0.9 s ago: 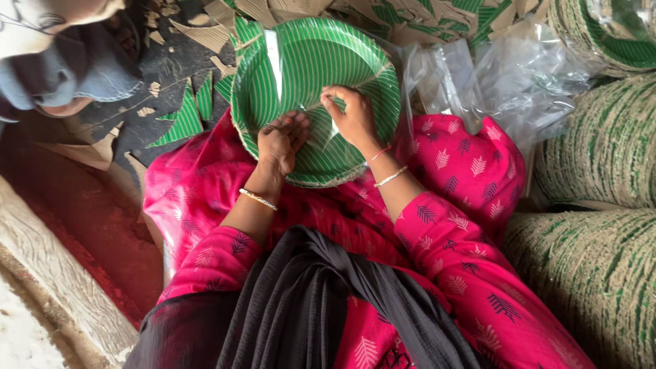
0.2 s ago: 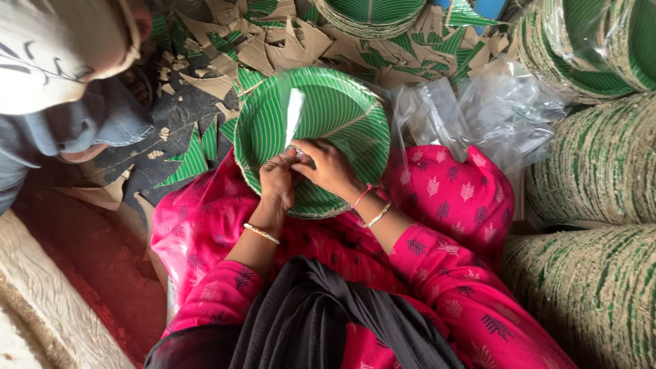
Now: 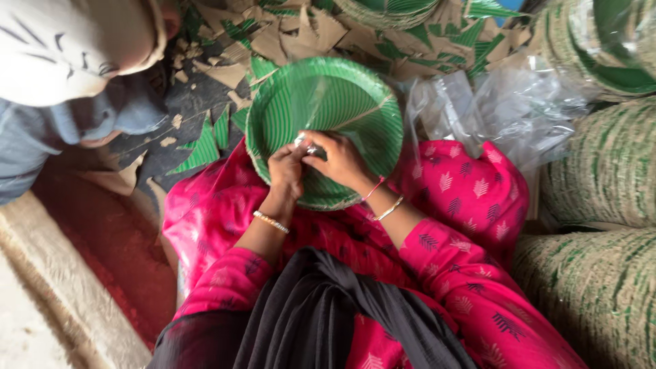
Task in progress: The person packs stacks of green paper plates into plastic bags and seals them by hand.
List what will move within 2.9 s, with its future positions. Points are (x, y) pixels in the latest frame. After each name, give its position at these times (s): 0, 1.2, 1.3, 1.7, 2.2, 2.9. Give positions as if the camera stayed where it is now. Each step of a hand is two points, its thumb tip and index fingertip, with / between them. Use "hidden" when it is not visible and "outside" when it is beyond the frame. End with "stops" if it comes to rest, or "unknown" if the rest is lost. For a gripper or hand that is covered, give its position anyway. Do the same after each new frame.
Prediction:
clear plastic bag: (313, 123) (373, 122) (373, 134) (407, 130) (353, 78) (332, 12)
stack of green paper plates: (324, 133) (360, 133) stops
left hand: (305, 141)/(305, 147) (361, 141)/(350, 80) (382, 148)/(381, 102) (369, 116)/(360, 111) (335, 137)/(336, 124) (229, 37)/outside
right hand: (305, 159)/(302, 132) (407, 99)/(393, 94) (387, 117)/(381, 98) (481, 95)/(486, 59) (410, 119)/(425, 75) (385, 64)/outside

